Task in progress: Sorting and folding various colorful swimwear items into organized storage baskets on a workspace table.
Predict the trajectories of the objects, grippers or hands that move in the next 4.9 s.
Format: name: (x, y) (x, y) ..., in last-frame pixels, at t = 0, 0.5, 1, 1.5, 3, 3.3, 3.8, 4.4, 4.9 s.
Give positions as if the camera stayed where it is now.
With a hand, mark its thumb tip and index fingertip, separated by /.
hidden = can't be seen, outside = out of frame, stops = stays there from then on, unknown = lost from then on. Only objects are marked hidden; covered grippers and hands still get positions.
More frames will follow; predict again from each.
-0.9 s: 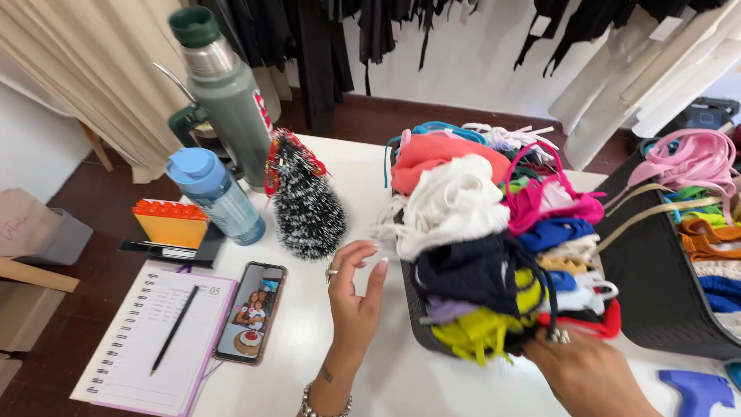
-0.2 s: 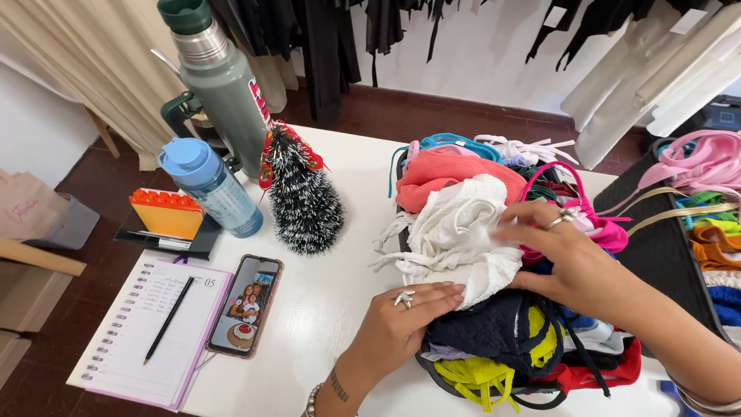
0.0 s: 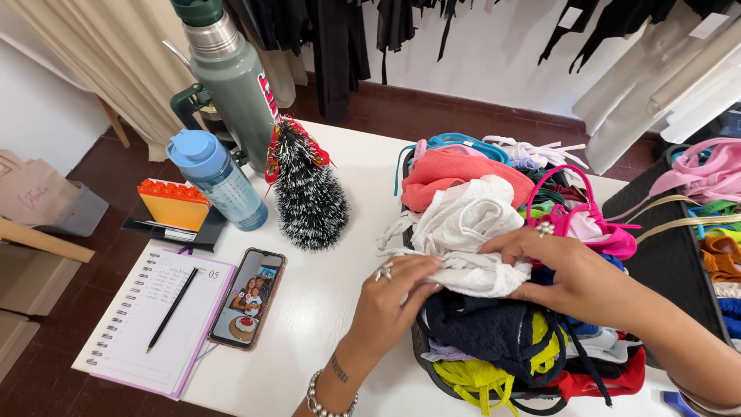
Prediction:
white textured bikini top: (465, 237) (473, 221) (474, 221) (473, 211) (472, 207) (475, 209) (481, 238) (478, 244) (475, 218)
left hand: (439, 285)/(441, 263) (445, 257)/(429, 218) (384, 230)/(392, 216) (472, 233)/(451, 230) (480, 231)/(442, 233) (478, 249)/(447, 236) (439, 282)/(478, 264) (442, 292)/(477, 274) (435, 297)/(474, 281)
right hand: (513, 291)/(511, 271) (503, 224)/(497, 206) (512, 198)/(508, 193) (499, 186)/(494, 168) (501, 249)/(490, 247) (499, 256)/(516, 218) (545, 287)/(489, 276) (555, 255)/(509, 256) (485, 171)/(496, 166)

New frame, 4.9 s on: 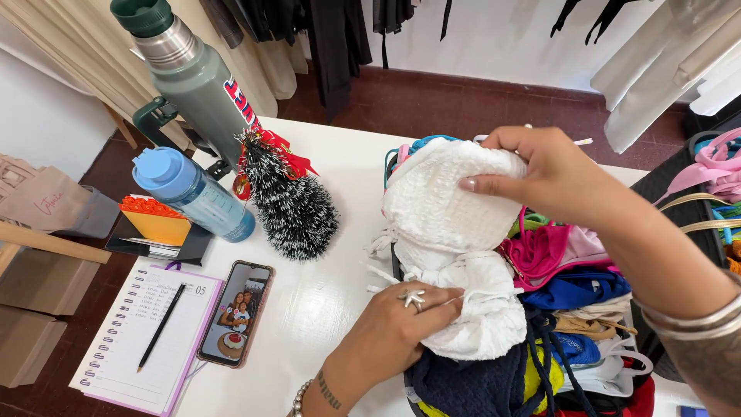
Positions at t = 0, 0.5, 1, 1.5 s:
left hand: (416, 322)/(456, 308) (434, 261)/(405, 218) (462, 259)/(433, 246) (442, 238)/(418, 271)
right hand: (465, 186)/(479, 178) (488, 216)/(505, 187) (486, 290)/(476, 278) (479, 268)/(476, 258)

